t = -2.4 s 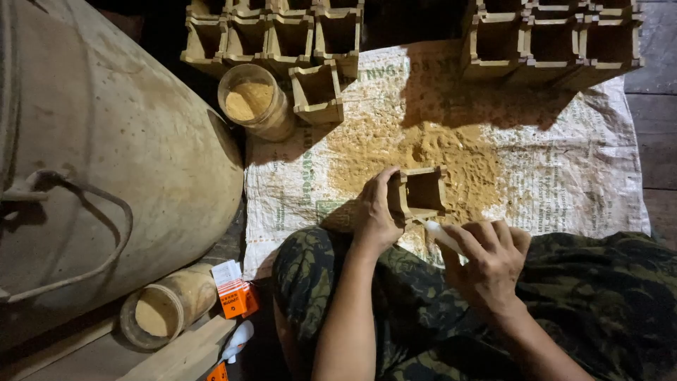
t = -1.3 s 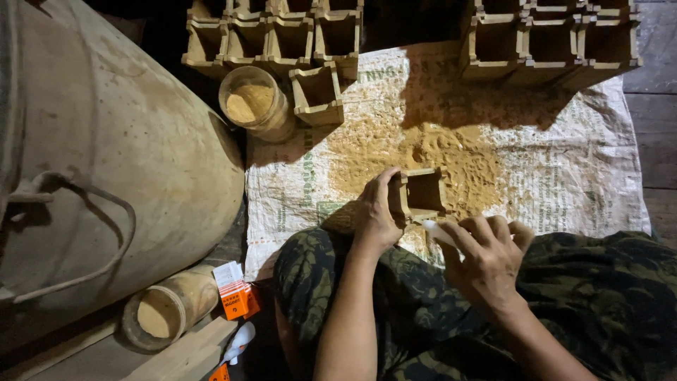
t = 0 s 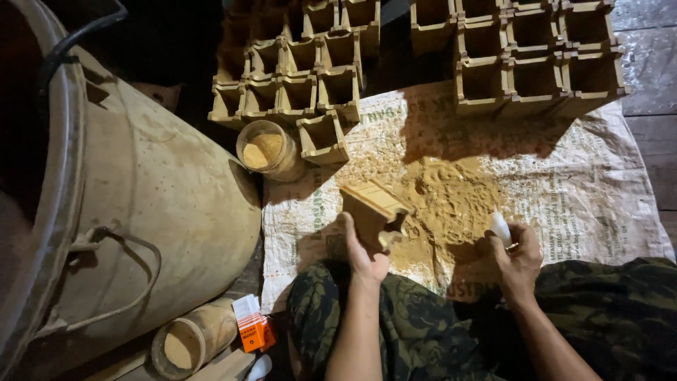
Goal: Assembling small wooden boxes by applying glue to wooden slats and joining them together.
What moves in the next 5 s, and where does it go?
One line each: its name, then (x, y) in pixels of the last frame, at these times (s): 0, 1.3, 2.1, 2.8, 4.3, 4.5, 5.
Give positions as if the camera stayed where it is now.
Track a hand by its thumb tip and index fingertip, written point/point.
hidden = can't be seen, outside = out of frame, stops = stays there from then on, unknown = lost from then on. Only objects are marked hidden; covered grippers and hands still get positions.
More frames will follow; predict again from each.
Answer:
small wooden box: (374, 215) (399, 108) (440, 41) (440, 47) stops
small wooden box: (323, 139) (323, 139) (323, 139) (323, 139) (369, 227) (373, 228) (422, 233)
small white glue bottle: (500, 229) (500, 212) (502, 192) (530, 239) (519, 209) stops
left hand: (342, 206)/(367, 201) (415, 127)/(377, 100) (434, 41)/(405, 48) (433, 128)/(424, 105) (334, 220)/(344, 215) (332, 222)/(344, 213) (391, 234)/(399, 221)
right hand: (489, 235)/(507, 228) (493, 211)/(503, 202) (490, 183)/(495, 177) (535, 225)/(539, 208) (432, 205)/(421, 192) (431, 206)/(427, 204) (457, 213)/(453, 222)

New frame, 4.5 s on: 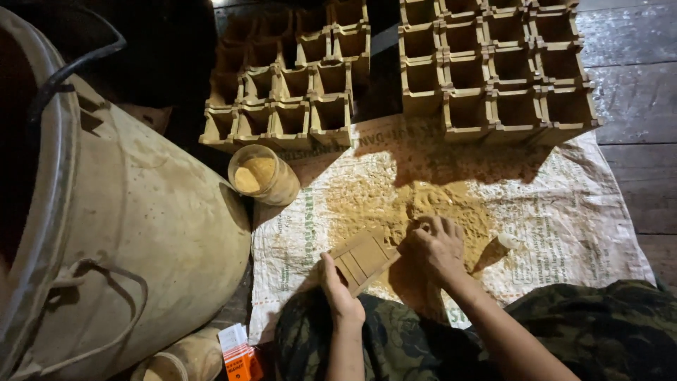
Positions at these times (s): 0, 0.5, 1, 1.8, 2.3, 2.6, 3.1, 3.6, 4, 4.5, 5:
small wooden box: (363, 260) (414, 264) (412, 261) (422, 264) (419, 260) (415, 262) stops
left hand: (321, 256)/(333, 246) (381, 269)/(388, 253) (416, 283)/(385, 290) (418, 280)/(417, 280) (423, 284)/(408, 273) (426, 284)/(400, 275) (424, 284)/(405, 267) (422, 282)/(405, 268) (420, 283)/(401, 277) (421, 284)/(404, 272) (423, 282)/(404, 266)
right hand: (420, 236)/(415, 234) (446, 245)/(442, 254) (456, 241)/(452, 247) (467, 246)/(462, 245) (441, 260)/(446, 241) (445, 252)/(445, 243) (440, 257)/(446, 245) (442, 257)/(447, 248) (430, 266)/(444, 248) (429, 255)/(437, 247) (420, 265)/(437, 246)

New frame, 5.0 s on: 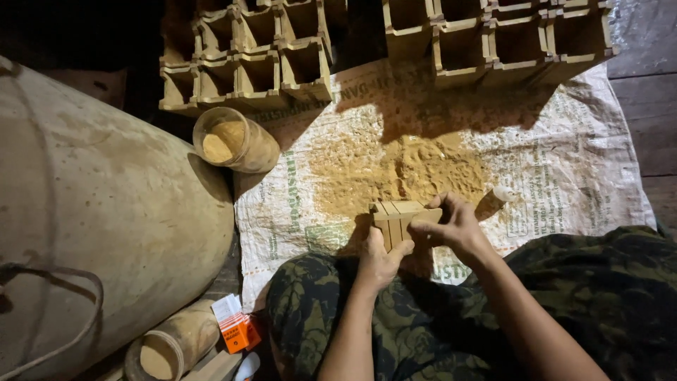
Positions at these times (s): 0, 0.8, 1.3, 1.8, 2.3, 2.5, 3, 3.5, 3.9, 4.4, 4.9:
small wooden box: (402, 224) (400, 227) (369, 216) (403, 227) (404, 227) (402, 227) (401, 225) (404, 226) (401, 225) (371, 216) (389, 220)
left hand: (414, 245)/(394, 229) (404, 248)/(391, 235) (367, 233)/(354, 225) (417, 253)/(395, 229) (407, 255)/(392, 230) (401, 256)/(391, 229) (408, 251)/(395, 226) (407, 254)/(393, 228) (407, 252)/(392, 226) (371, 234)/(351, 217) (398, 245)/(379, 218)
right hand: (410, 229)/(429, 208) (415, 241)/(413, 229) (446, 227)/(426, 214) (446, 208)/(455, 215) (406, 243)/(406, 219) (399, 246)/(396, 219) (391, 244)/(388, 217) (404, 245)/(405, 216) (392, 248)/(386, 222) (438, 225)/(443, 212) (427, 211)/(430, 211)

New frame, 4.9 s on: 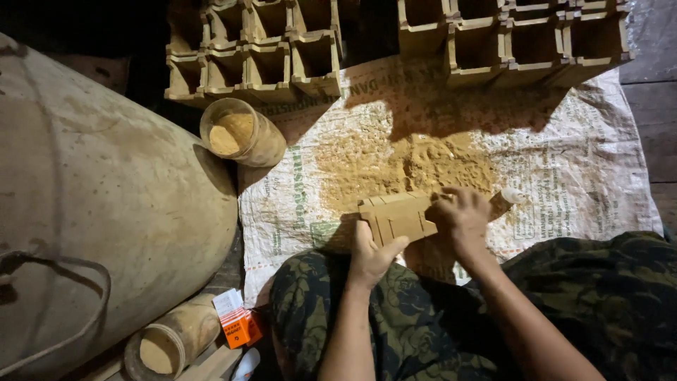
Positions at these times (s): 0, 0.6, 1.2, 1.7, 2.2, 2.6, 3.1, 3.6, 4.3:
small wooden box: (398, 218) (408, 225) (410, 225) (409, 225) (423, 226) (414, 224) stops
left hand: (407, 244)/(387, 216) (407, 254)/(406, 229) (402, 258)/(397, 226) (403, 257)/(402, 233) (427, 249)/(405, 229) (424, 249)/(401, 222) (427, 247)/(402, 226) (424, 246)/(401, 224) (417, 248)/(395, 219)
right hand: (434, 210)/(437, 210) (412, 224)/(407, 211) (406, 222)/(410, 208) (413, 200)/(411, 194) (461, 208)/(460, 203) (450, 209)/(453, 209) (444, 211)/(453, 203) (445, 227)/(455, 194) (423, 240)/(422, 214)

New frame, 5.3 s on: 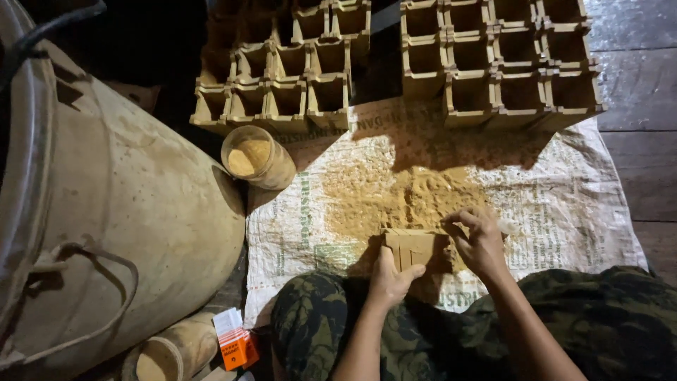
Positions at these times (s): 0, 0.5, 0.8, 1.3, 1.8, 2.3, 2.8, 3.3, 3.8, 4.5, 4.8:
left hand: (425, 270)/(403, 252) (403, 276)/(400, 251) (404, 275)/(399, 252) (405, 276)/(400, 252) (428, 269)/(405, 257) (419, 272)/(410, 253) (427, 268)/(405, 257) (407, 274)/(401, 251) (401, 279)/(398, 251) (419, 273)/(404, 251) (405, 277)/(402, 249)
right hand: (448, 227)/(447, 227) (419, 234)/(419, 231) (415, 228)/(418, 224) (411, 226)/(410, 220) (451, 221)/(456, 221) (398, 244)/(402, 236) (446, 213)/(447, 214) (420, 238)/(421, 236) (401, 232)/(405, 230) (427, 233)/(425, 215) (401, 222)/(403, 211)

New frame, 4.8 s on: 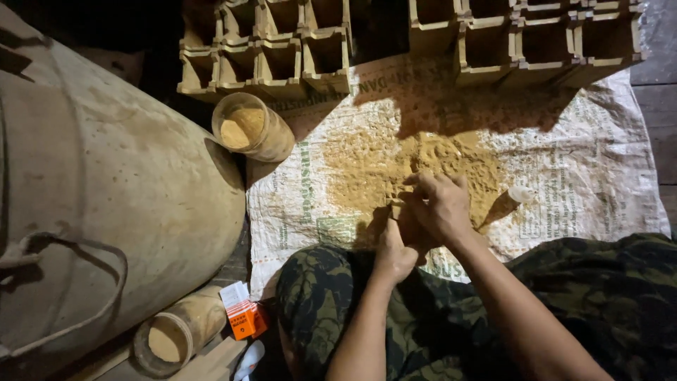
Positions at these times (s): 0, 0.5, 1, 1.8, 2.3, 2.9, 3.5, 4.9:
left hand: (409, 250)/(406, 221) (416, 226)/(398, 219) (401, 218)/(382, 203) (424, 231)/(405, 210) (422, 234)/(403, 214) (421, 234)/(402, 212) (420, 233)/(399, 211) (422, 232)/(402, 217)
right hand: (405, 193)/(406, 182) (458, 211)/(454, 207) (459, 203)/(461, 201) (443, 202)/(452, 196) (443, 211)/(452, 195) (447, 209)/(452, 195) (445, 213)/(454, 191) (433, 208)/(437, 198)

